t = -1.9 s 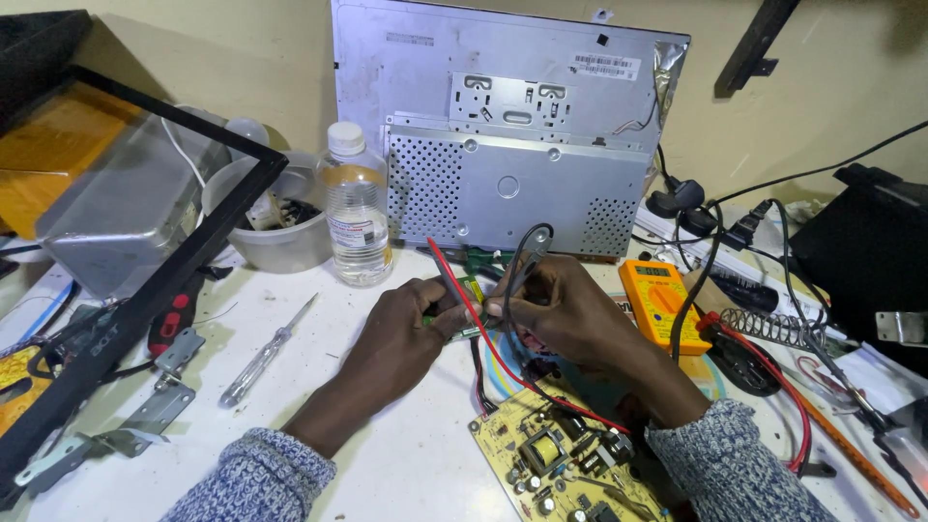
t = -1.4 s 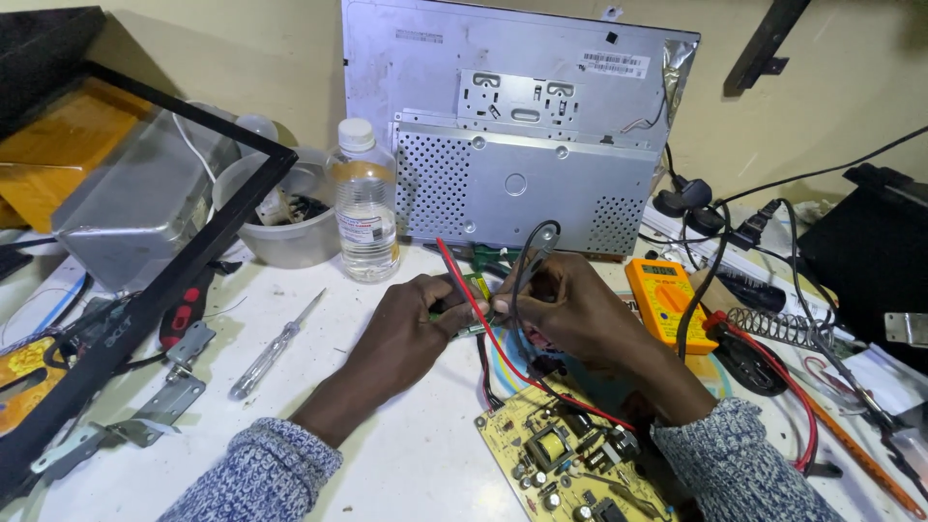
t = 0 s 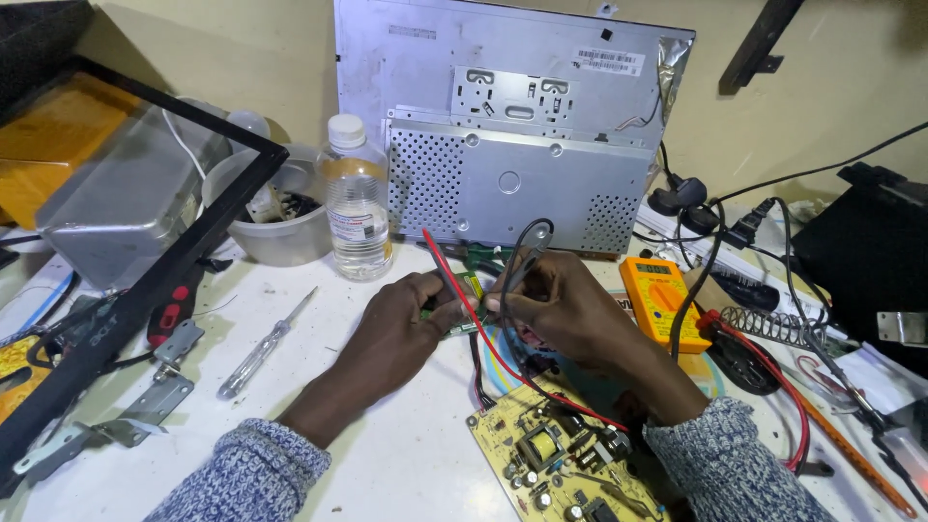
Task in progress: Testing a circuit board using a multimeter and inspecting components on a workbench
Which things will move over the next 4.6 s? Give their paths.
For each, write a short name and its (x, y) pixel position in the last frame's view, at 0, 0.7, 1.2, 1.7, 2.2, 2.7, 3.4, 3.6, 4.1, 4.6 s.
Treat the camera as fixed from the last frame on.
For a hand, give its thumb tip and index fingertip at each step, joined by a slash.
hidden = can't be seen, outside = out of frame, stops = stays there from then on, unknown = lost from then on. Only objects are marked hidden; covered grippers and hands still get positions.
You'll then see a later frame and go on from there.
left hand: (457, 306)/(461, 306) (463, 308)/(459, 316) (468, 304)/(456, 322) (471, 306)/(452, 326) (474, 301)/(450, 324) (475, 301)/(458, 319) (467, 310)/(451, 328) stops

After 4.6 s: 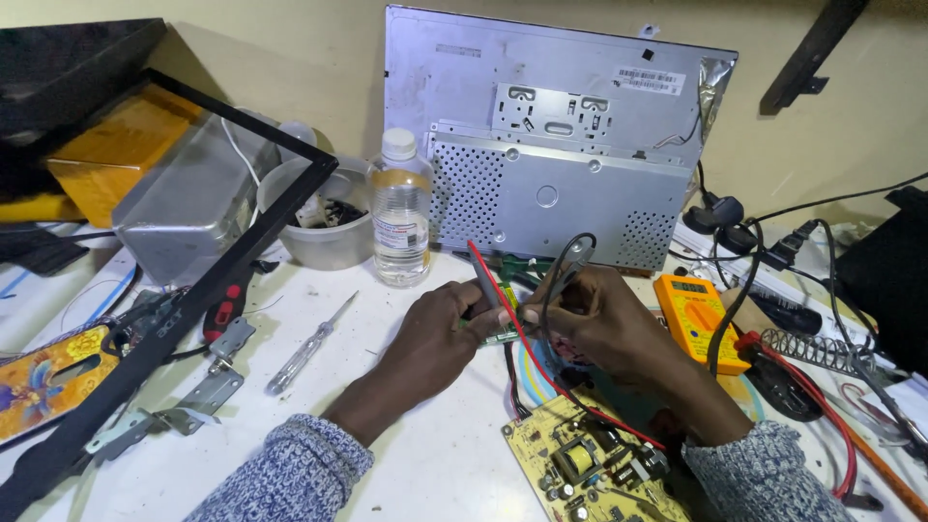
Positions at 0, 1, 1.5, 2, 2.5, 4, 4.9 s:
left hand: (504, 313)/(488, 330) (510, 315)/(493, 330) (507, 316)/(489, 331) (496, 313)/(485, 330) (500, 317)/(494, 325) (505, 318)/(503, 321) (504, 318)/(507, 318)

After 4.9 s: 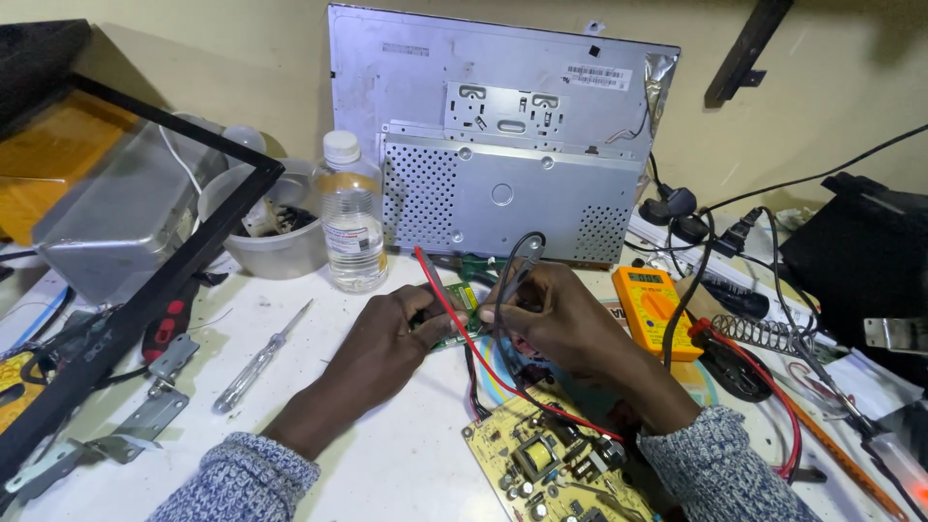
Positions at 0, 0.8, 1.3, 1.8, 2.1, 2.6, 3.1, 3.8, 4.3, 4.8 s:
grey multimeter probe with red lead: (435, 284) (434, 282) (438, 283) (364, 260) (473, 287) (701, 227) (656, 302) (682, 280) (754, 279) (780, 289)
grey multimeter probe with black lead: (515, 277) (515, 276) (515, 278) (532, 265) (552, 295) (833, 277) (714, 341) (729, 326) (812, 328) (812, 332)
small green circuit board with ribbon cable: (455, 315) (455, 315) (455, 315) (455, 315) (455, 315) (435, 322) (459, 329) (420, 315) (410, 337) (415, 346)
left hand: (458, 317)/(463, 317) (450, 320)/(453, 318) (456, 314)/(449, 330) (406, 271)/(414, 278) (475, 331)/(472, 323) (464, 347)/(443, 276) (457, 357)/(461, 292) (458, 349)/(405, 277) (433, 325)/(399, 294) (419, 311)/(406, 286)
right hand: (502, 314)/(493, 316) (496, 316)/(489, 320) (496, 317)/(488, 319) (499, 300)/(492, 296) (482, 317)/(470, 291) (716, 195)/(688, 214) (629, 306)/(629, 296) (661, 295)/(649, 276) (720, 263)/(716, 284) (755, 263)/(712, 282)

